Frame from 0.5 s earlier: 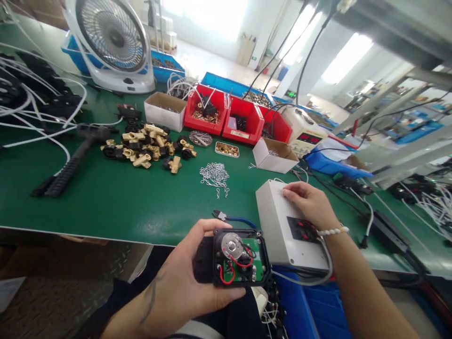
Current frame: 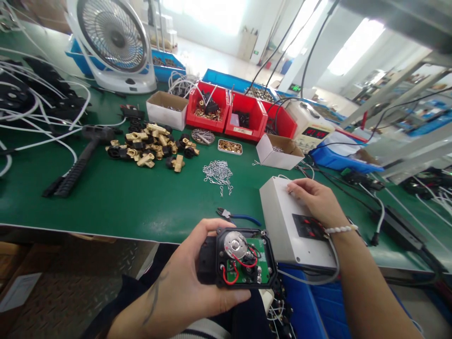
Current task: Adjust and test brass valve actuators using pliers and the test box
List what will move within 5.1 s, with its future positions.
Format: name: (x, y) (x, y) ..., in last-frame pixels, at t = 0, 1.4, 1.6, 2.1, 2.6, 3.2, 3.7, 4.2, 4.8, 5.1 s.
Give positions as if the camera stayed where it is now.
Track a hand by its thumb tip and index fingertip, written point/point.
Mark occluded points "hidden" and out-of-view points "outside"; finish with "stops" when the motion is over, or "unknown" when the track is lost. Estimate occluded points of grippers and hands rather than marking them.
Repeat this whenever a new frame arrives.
black actuator with brass valve attached: (239, 258) (237, 245) (235, 244) (235, 244) (233, 237) (230, 240) stops
left hand: (251, 293)/(235, 233) (212, 220)/(240, 226) (212, 219)/(240, 226) (210, 219)/(238, 228) (215, 219)/(221, 209) (217, 226)/(237, 230) (215, 226)/(235, 230) (212, 222)/(235, 232) stops

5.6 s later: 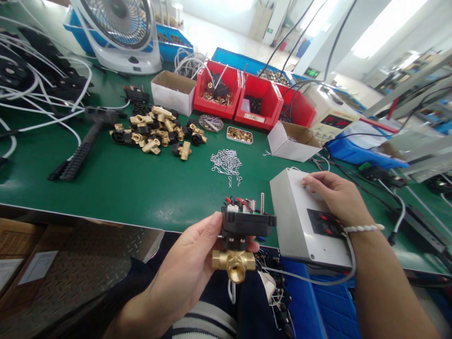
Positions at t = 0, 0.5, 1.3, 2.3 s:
black actuator with brass valve attached: (243, 234) (219, 243) (217, 248) (218, 248)
left hand: (225, 212)/(251, 221) (227, 228)/(248, 235) (216, 228)/(249, 248) (215, 221)/(241, 270)

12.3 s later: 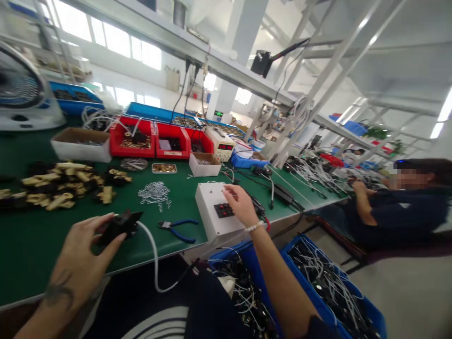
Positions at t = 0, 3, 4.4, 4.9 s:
black actuator with green circuit board and white cable: (119, 227) (155, 278) hidden (122, 237)
brass valve with round black collar: hidden hidden (107, 246) (131, 266)
left hand: (126, 231)/(118, 213) (136, 261)/(145, 265) (116, 251)/(105, 225) (129, 289)/(129, 246)
right hand: (223, 192)/(221, 190) (153, 236)/(132, 286) (119, 259)/(121, 245) (139, 268)/(134, 246)

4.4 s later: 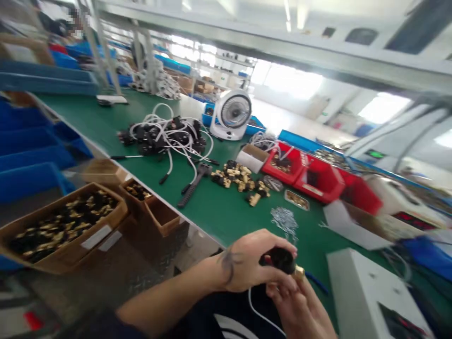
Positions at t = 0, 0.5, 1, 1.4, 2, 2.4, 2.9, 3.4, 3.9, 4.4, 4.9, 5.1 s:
brass valve with round black collar: (286, 265) (338, 328) (319, 309) (288, 272) (270, 273) (249, 256) (244, 254) (240, 260) (230, 251) (224, 254) (222, 252) (218, 252)
blue-handled cutting pliers: (315, 281) (315, 281) (315, 281) (313, 279) (358, 312) (340, 323) (279, 287) (275, 289) (267, 278) (262, 278) (259, 274) (257, 274)
left hand: (295, 278)/(294, 248) outside/(351, 309) (325, 311)/(321, 285) (293, 266)/(295, 269) (282, 288)/(281, 274) (261, 275)/(261, 245) (258, 274)/(250, 238) (257, 273)/(248, 245) (249, 269)/(242, 240) (244, 270)/(238, 246) (241, 267)/(236, 246) (241, 264)/(234, 250)
right hand: (304, 294)/(286, 269) outside/(317, 293) (343, 337)/(322, 290) (310, 274)/(311, 285) (373, 324)/(348, 325) (312, 314)/(303, 297) (270, 269)/(254, 295) (265, 267)/(249, 298) (255, 260)/(242, 293) (248, 260)/(236, 294) (244, 259)/(234, 295) (245, 257)/(233, 289)

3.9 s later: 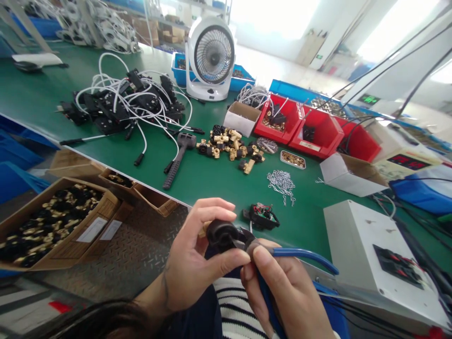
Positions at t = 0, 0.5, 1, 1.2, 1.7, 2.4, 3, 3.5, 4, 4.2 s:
black actuator with green circuit board and white cable: (263, 218) (263, 218) (263, 218) (263, 218) (263, 218) (263, 218) (269, 221) (277, 210) (319, 238) (315, 239)
brass valve with round black collar: (221, 235) (215, 240) (212, 238) (207, 238) (215, 217) (253, 239) (327, 291) (318, 274) (323, 286) (319, 276)
blue-handled cutting pliers: (269, 255) (262, 256) (259, 252) (257, 252) (308, 232) stops
left hand: (247, 251)/(235, 219) (241, 254)/(230, 228) (237, 251)/(229, 228) (236, 248)/(226, 232) (231, 232)/(229, 201) (276, 266)/(270, 229) (283, 209)/(271, 205) (293, 204)/(288, 196) (345, 244)/(342, 201) (341, 249)/(340, 204)
right hand: (253, 240)/(241, 276) (244, 242)/(235, 277) (240, 242)/(232, 280) (240, 239)/(231, 272) (295, 213)/(282, 233) (288, 249)/(277, 228) (325, 309)/(315, 267) (339, 298)/(312, 256) (346, 292)/(308, 255) (333, 282)/(309, 249)

